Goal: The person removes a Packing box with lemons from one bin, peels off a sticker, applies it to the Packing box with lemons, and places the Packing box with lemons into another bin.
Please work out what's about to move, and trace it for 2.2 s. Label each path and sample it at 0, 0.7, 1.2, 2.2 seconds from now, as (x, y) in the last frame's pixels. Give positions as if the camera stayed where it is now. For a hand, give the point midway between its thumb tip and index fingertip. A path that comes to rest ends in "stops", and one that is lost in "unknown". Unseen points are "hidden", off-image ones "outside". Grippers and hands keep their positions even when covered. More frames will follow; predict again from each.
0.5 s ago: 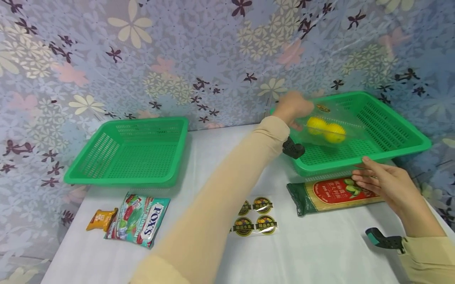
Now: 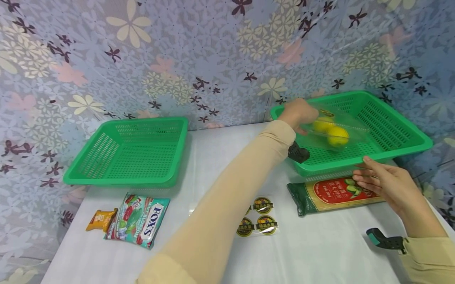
right hand: (363, 160) (362, 162) (361, 161) (372, 163)

